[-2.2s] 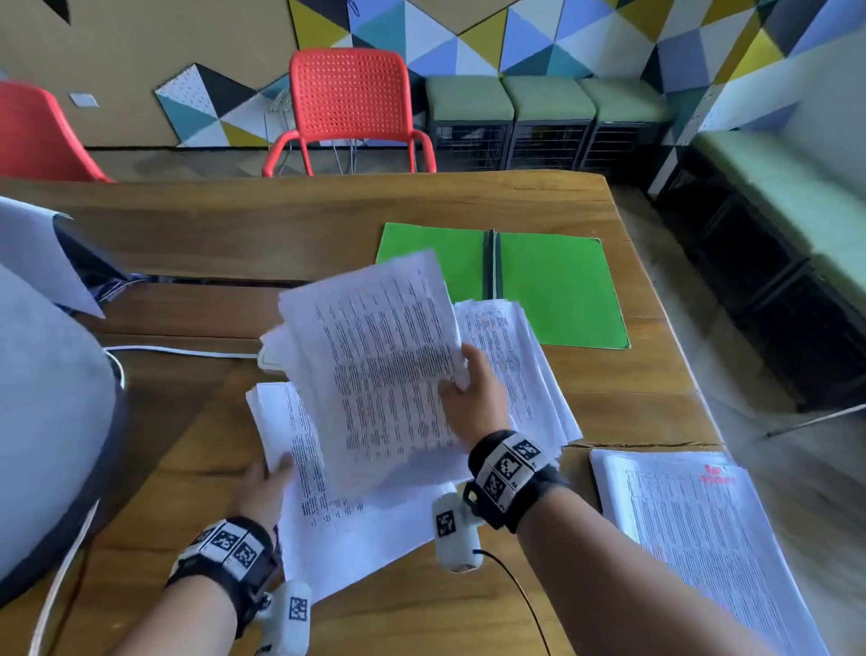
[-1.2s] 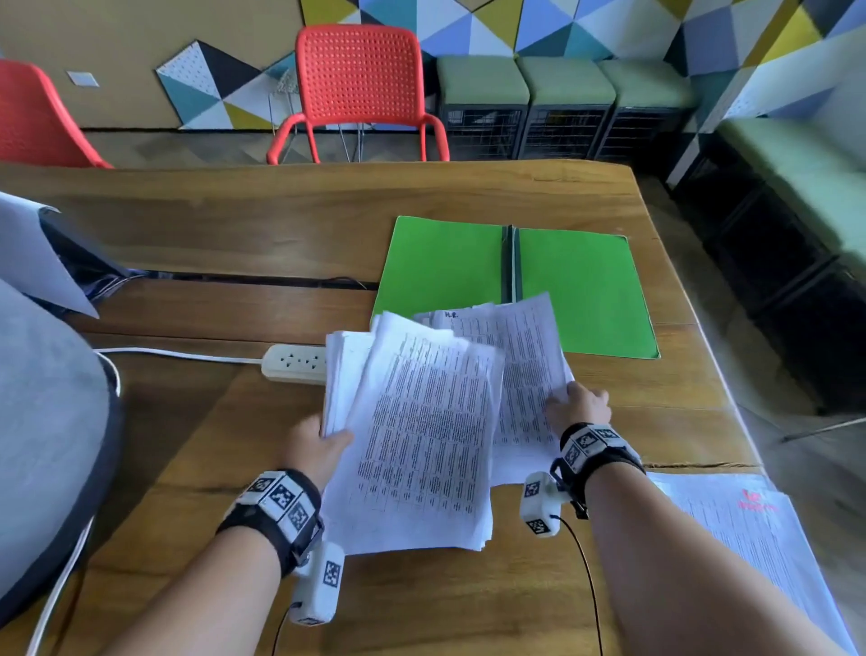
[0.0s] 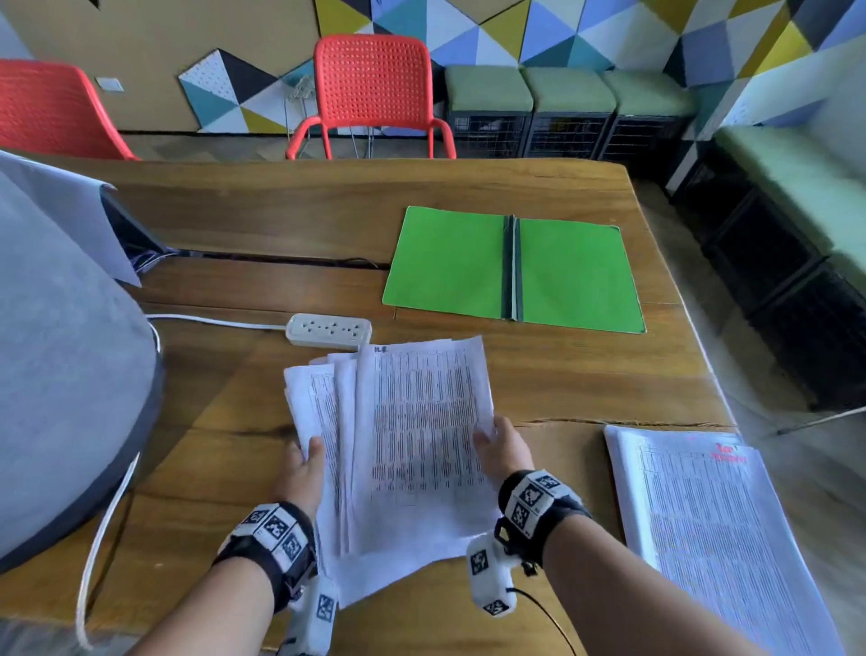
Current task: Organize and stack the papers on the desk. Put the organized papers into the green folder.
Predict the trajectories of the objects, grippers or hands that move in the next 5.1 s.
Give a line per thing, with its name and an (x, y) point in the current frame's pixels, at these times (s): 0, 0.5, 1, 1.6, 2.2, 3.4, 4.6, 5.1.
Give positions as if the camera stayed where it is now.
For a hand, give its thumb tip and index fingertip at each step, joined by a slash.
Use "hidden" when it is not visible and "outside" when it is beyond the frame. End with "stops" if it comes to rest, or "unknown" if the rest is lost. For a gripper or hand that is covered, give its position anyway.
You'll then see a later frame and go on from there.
printed paper stack with black handwriting: (413, 440) (406, 452) (439, 337) (428, 382) (431, 383) (411, 365) (692, 544) (602, 485)
left hand: (316, 437)/(311, 442) (345, 447)/(321, 425) (373, 369)/(367, 378) (358, 371)/(322, 340) (358, 385)/(346, 335) (368, 391)/(362, 389) (638, 543)/(618, 534) (541, 481)/(515, 460)
right hand: (480, 430)/(487, 422) (469, 439)/(472, 420) (513, 384)/(519, 318) (506, 390)/(518, 340) (501, 388)/(514, 328) (486, 406)/(484, 393) (779, 556)/(786, 557) (659, 482)/(656, 480)

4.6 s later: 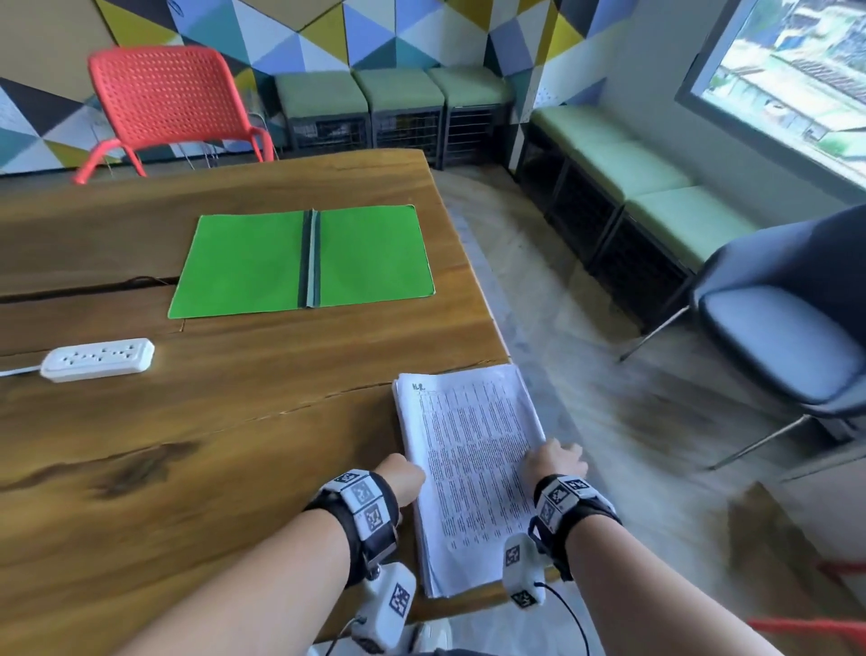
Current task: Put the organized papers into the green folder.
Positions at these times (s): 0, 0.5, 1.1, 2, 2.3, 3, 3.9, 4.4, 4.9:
printed paper stack with black handwriting: (474, 467) (372, 436) (206, 335) (188, 320) (207, 311) (211, 319) (209, 283) (230, 311) (268, 288)
left hand: (415, 479)/(409, 477) (304, 448)/(287, 436) (142, 348)/(120, 308) (144, 346)/(62, 311) (141, 347)/(121, 325) (139, 312)/(131, 293) (145, 292)/(123, 265) (181, 345)/(177, 327) (220, 313)/(207, 305)
right hand: (536, 453)/(548, 453) (427, 420)/(426, 419) (276, 322)/(283, 249) (212, 252)/(203, 250) (298, 275)/(295, 279) (239, 303)/(225, 275) (286, 283)/(283, 261) (291, 330)/(284, 308) (323, 303)/(325, 301)

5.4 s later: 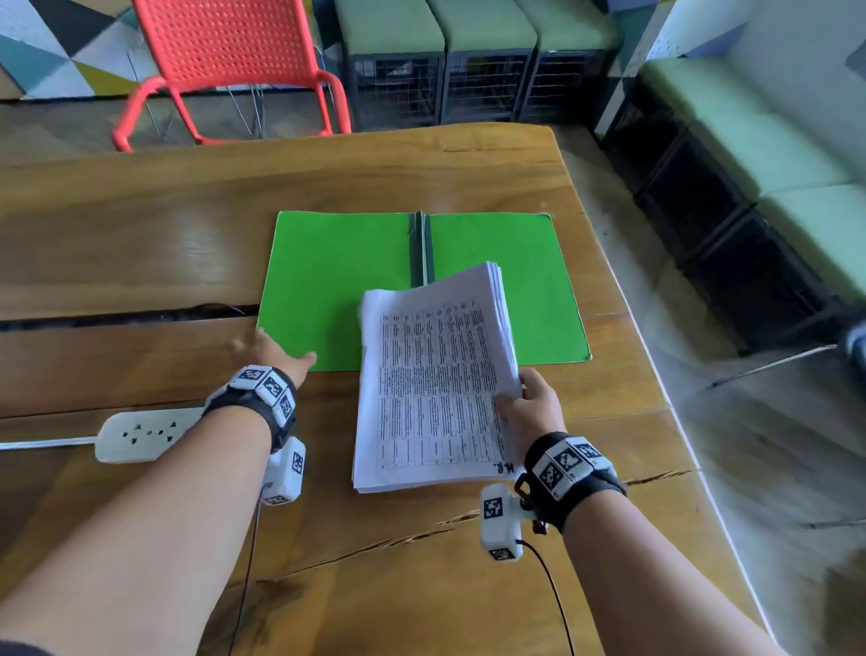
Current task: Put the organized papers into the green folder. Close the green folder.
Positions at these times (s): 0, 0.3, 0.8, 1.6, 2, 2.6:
green folder: (422, 281) (418, 280) (289, 480) (379, 503) (408, 474) (418, 474)
printed paper stack with black handwriting: (436, 381) (436, 369) (434, 401) (482, 414) hidden hidden
left hand: (310, 359)/(256, 336) (289, 359)/(270, 343) (97, 529)/(105, 480) (305, 536)/(327, 475) (335, 507)/(303, 457) (344, 521)/(307, 487)
right hand: (505, 395)/(502, 389) (504, 387)/(502, 377) (508, 428)/(503, 418) (487, 446)/(490, 437) (465, 438)/(453, 445) (501, 476)/(506, 461)

